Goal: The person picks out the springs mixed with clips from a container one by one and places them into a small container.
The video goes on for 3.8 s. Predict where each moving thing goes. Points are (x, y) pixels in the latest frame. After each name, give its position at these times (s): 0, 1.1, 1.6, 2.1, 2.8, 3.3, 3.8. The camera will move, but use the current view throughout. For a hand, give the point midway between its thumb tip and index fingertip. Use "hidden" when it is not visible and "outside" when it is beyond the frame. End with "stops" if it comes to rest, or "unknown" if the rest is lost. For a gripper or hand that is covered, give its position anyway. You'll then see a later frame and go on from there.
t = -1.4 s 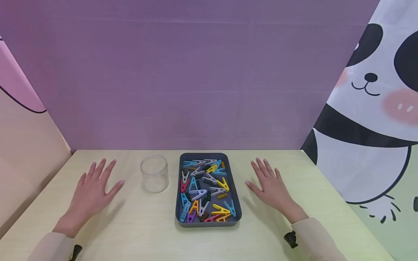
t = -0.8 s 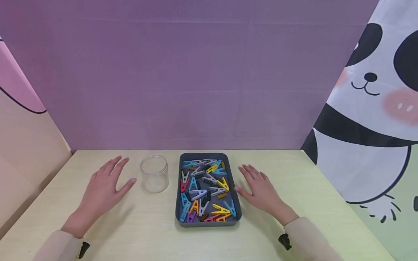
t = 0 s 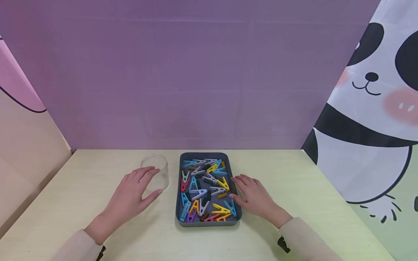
left hand: (170, 179) (192, 191) (197, 191) (199, 192) stops

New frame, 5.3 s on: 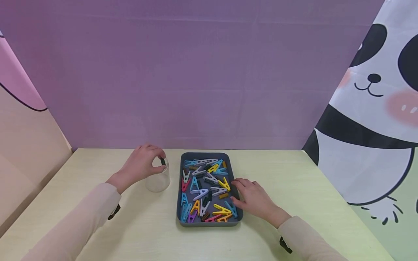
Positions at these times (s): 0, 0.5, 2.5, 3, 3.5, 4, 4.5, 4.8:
small black spring: (163, 162) (157, 161) (154, 192) stops
left hand: (175, 163) (170, 163) (188, 169) (199, 184) (209, 195) (214, 198) stops

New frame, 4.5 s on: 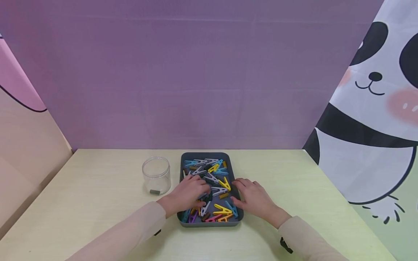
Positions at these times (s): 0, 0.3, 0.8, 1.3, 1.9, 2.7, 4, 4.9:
small black spring: (205, 200) (205, 200) (205, 200) (205, 200) (205, 199) (205, 200) (192, 181) (162, 165)
left hand: (216, 197) (216, 199) (217, 200) (217, 200) (218, 200) (217, 200) (203, 180) (174, 165)

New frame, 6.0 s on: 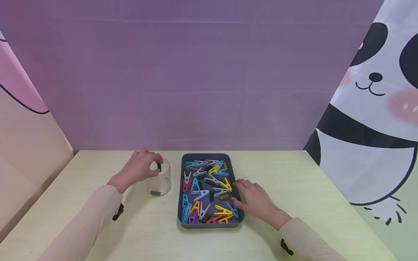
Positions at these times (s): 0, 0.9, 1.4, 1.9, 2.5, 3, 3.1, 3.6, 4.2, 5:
small black spring: (159, 167) (164, 177) stops
left hand: (171, 167) (172, 165) (184, 165) (198, 178) (211, 191) (217, 193) (218, 193) (221, 193) stops

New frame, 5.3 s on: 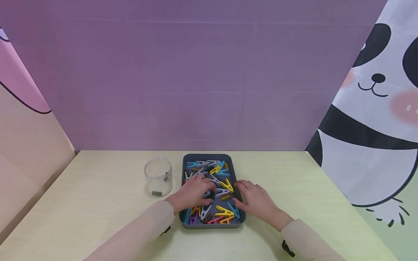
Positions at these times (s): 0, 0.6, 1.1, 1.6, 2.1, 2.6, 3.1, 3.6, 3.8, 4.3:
small black spring: (213, 196) (207, 191) (195, 180) (181, 170) (165, 165) (159, 166) (159, 167) (159, 178) stops
left hand: (223, 194) (217, 190) (206, 180) (191, 171) (176, 165) (170, 166) (170, 167) (170, 167) (171, 165) (178, 165)

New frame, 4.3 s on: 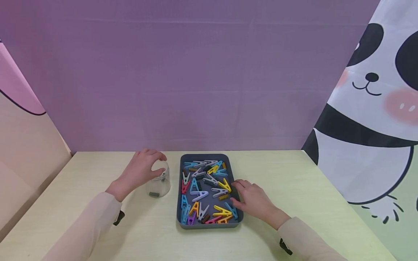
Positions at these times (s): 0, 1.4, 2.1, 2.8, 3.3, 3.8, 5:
small black spring: (205, 218) (205, 218) (205, 218) (205, 218) (206, 218) (206, 217) (202, 205)
left hand: (175, 165) (206, 200) (215, 213) (215, 217) (216, 217) (217, 216) (212, 203)

